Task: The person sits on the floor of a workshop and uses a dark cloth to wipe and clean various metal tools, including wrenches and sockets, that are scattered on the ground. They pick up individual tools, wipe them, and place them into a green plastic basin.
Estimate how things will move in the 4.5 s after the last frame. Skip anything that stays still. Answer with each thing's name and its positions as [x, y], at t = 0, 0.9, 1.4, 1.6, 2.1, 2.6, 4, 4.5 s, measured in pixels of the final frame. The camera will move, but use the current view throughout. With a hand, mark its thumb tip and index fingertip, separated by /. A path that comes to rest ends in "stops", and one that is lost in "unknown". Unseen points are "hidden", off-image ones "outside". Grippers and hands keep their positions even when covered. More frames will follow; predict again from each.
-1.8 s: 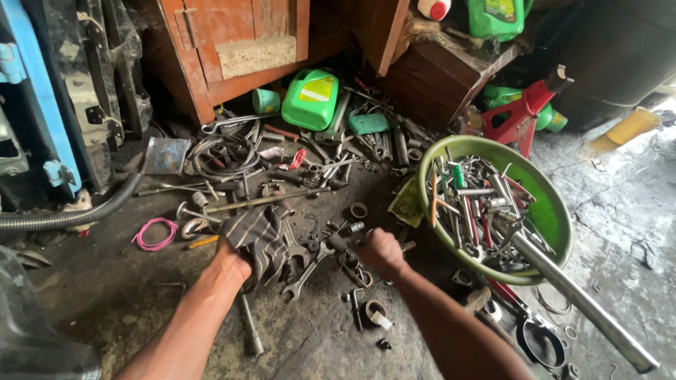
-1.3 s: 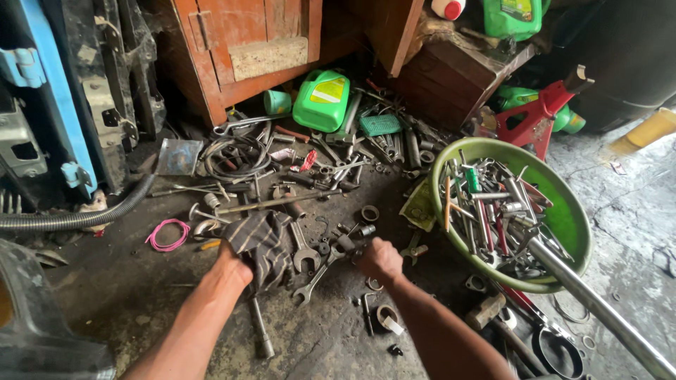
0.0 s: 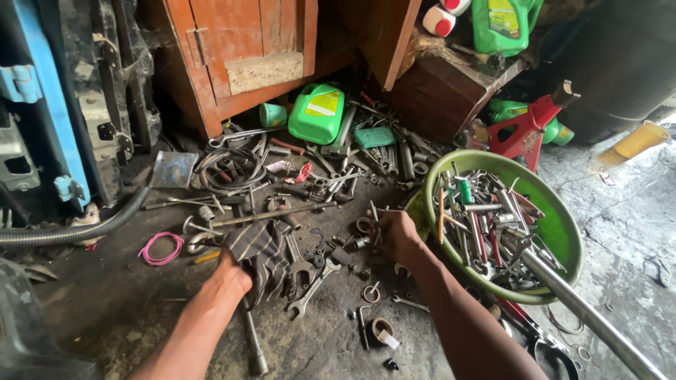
dark striped cloth: [260, 254] [253, 237] [265, 244] [287, 240] [292, 243] [303, 249] [281, 262] [295, 254]
bunch of small thin metal tools: [374, 214] [339, 238] [349, 219] [305, 198] [298, 232] [305, 221] hidden [296, 213]
left hand: [254, 227]/[264, 224] [247, 216]/[262, 214] [247, 218]/[267, 215] [271, 213]/[288, 212] [276, 211]/[289, 211] [276, 212]/[286, 214] [274, 214]/[290, 202] [287, 212]/[293, 205]
right hand: [379, 220]/[369, 214] [349, 233]/[355, 230] [342, 214]/[346, 222] [312, 208]/[315, 215] [301, 242]/[303, 234] [309, 217]/[308, 227] [263, 236]/[273, 201] [296, 227]/[301, 218]

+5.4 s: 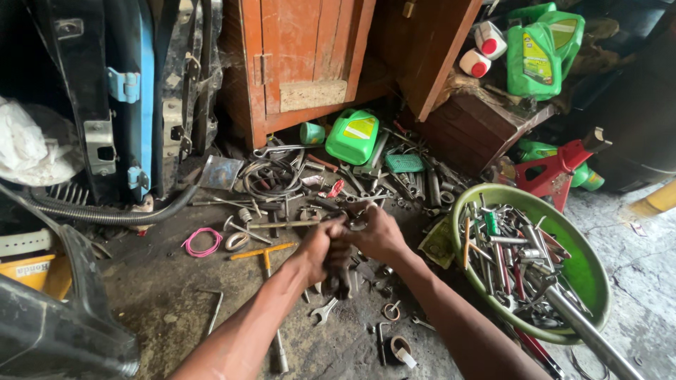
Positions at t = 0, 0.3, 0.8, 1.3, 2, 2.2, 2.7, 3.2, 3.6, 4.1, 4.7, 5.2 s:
dark striped cloth: [340, 264] [344, 278] [324, 271] [328, 278] [334, 247] [342, 275] [337, 267] [343, 251] [324, 235] [337, 253] [346, 239] [317, 202]
bunch of small thin metal tools: [349, 222] [320, 242] [311, 240] [317, 243] [320, 227] [327, 238] [326, 235] [314, 231] [311, 228] [344, 237] [421, 229] hidden
left hand: [342, 213]/[333, 234] [314, 203]/[316, 222] [294, 210]/[300, 221] [298, 203]/[296, 214] [315, 219]/[326, 222] [309, 214]/[320, 220] [319, 210]/[344, 227] [318, 211]/[330, 227] [309, 216]/[329, 218] [340, 234]/[343, 228] [318, 216]/[332, 212] [274, 186]/[299, 176]
right hand: [338, 232]/[353, 221] [344, 253]/[344, 267] [317, 257]/[319, 251] [317, 251]/[318, 268] [347, 237]/[344, 249] [333, 252]/[334, 258] [342, 243]/[337, 254] [379, 243]/[377, 247] [401, 222]/[386, 221] [344, 242]/[332, 243] [408, 228]/[403, 235] [527, 201]/[535, 213]

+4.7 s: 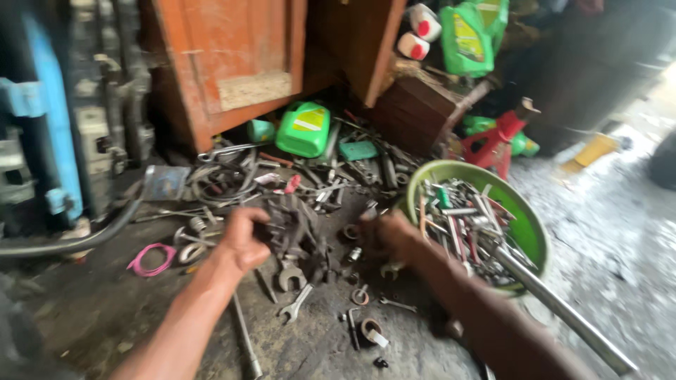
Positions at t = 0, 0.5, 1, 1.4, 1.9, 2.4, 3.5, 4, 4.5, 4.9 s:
dark striped cloth: [299, 234] [263, 201] [191, 251] [84, 280] [8, 329] [54, 310] [294, 266] [292, 269] [289, 282] [288, 281]
L-shaped steel wrench: [155, 326] [155, 326] [155, 326] [155, 326] outside [71, 354] [315, 221] [315, 212] [337, 193] [350, 181]
left hand: [267, 214]/[282, 208] [214, 190]/[240, 176] [172, 223]/[181, 226] [16, 251]/[37, 267] outside [38, 283]/[52, 295] [283, 246]/[282, 251] [291, 235]/[301, 247] [293, 256]/[305, 258] [286, 264]/[295, 259]
right hand: [360, 215]/[356, 222] [466, 175]/[474, 185] [334, 213]/[342, 206] [235, 269]/[240, 257] [157, 312]/[158, 297] [140, 281]/[141, 277] [342, 201]/[335, 196] [331, 194]/[320, 183] [346, 184]/[344, 185] [340, 204]/[333, 211]

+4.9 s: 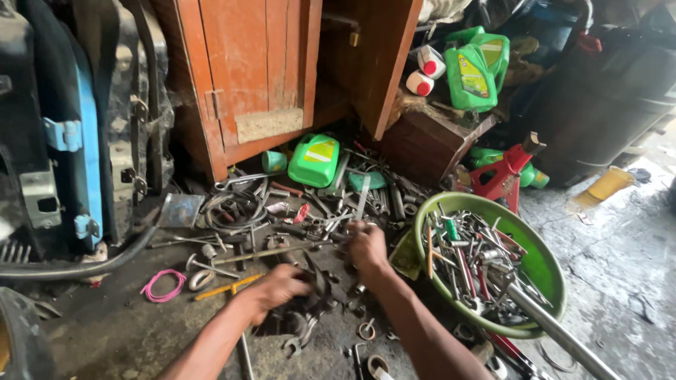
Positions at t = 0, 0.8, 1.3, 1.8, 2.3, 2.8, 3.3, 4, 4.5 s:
dark striped cloth: [301, 301] [292, 273] [262, 276] [250, 275] [190, 317] [178, 309] [236, 277] [267, 244] [303, 212]
L-shaped steel wrench: [363, 201] [318, 246] [467, 208] [468, 248] stops
T-wrench with yellow handle: [244, 346] [244, 346] [244, 346] [244, 346] [244, 346] [246, 313] [265, 235] [249, 230] [289, 187]
left hand: [300, 283]/[309, 278] [282, 224]/[293, 235] [249, 242]/[275, 240] [233, 255]/[242, 253] [166, 295]/[174, 292] [148, 309]/[153, 300] [225, 264]/[238, 258] [215, 218]/[223, 218] [311, 224]/[324, 224]
right hand: [353, 224]/[347, 231] [331, 249]/[339, 260] [456, 222]/[454, 237] [381, 254]/[385, 256] [255, 310]/[271, 306] [233, 311]/[249, 306] [268, 255]/[273, 243] [334, 229]/[309, 243] [341, 216]/[315, 221]

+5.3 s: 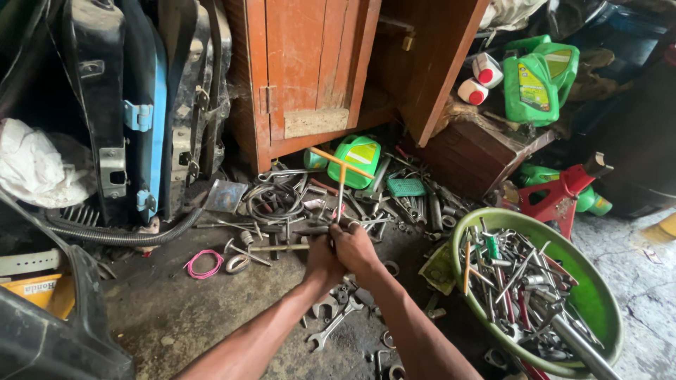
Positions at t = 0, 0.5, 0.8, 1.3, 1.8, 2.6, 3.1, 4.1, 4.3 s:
dark striped cloth: [333, 241] [343, 236] [337, 265] [338, 264] [354, 253] [410, 226] [348, 248] [342, 240] [352, 254]
T-wrench with yellow handle: [339, 211] [354, 215] [308, 228] [293, 235] [273, 235] [302, 223] [316, 237] [328, 233] [308, 249]
left hand: [344, 241]/[346, 240] [313, 214]/[325, 230] [302, 216]/[308, 216] [278, 220]/[281, 224] [248, 215]/[247, 218] [302, 226]/[299, 237] [323, 248]/[320, 238] [321, 238]/[318, 247] [321, 252]/[317, 251]
right hand: [333, 222]/[333, 223] [357, 238]/[353, 248] [331, 250]/[341, 259] [331, 255]/[331, 257] [369, 234]/[353, 240] [425, 196]/[416, 206] [349, 227]/[359, 242] [348, 232]/[346, 223] [346, 234]/[357, 222]

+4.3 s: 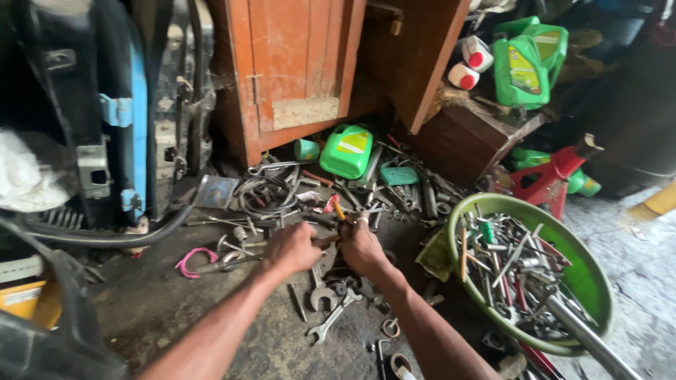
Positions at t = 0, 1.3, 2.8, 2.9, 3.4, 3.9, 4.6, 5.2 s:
dark striped cloth: [351, 248] hidden [400, 263] [397, 264] [391, 247] [333, 261] [380, 276] [361, 277]
T-wrench with yellow handle: [306, 245] [523, 226] [531, 267] stops
large open-end spanner: [318, 279] [318, 279] [319, 262] [320, 261] [337, 270] [335, 273] [343, 257] [344, 262]
left hand: [319, 247]/[315, 246] [306, 271]/[299, 268] [303, 280]/[303, 283] [306, 276]/[306, 279] [304, 243]/[304, 255] [319, 234]/[311, 235] [307, 222]/[308, 229] [321, 229]/[319, 234]
right hand: [344, 228]/[355, 215] [513, 243]/[529, 242] [398, 276]/[398, 267] [397, 275]/[395, 267] [376, 234]/[374, 233] [318, 270]/[334, 254] [363, 285]/[368, 270] [344, 282]/[355, 278]

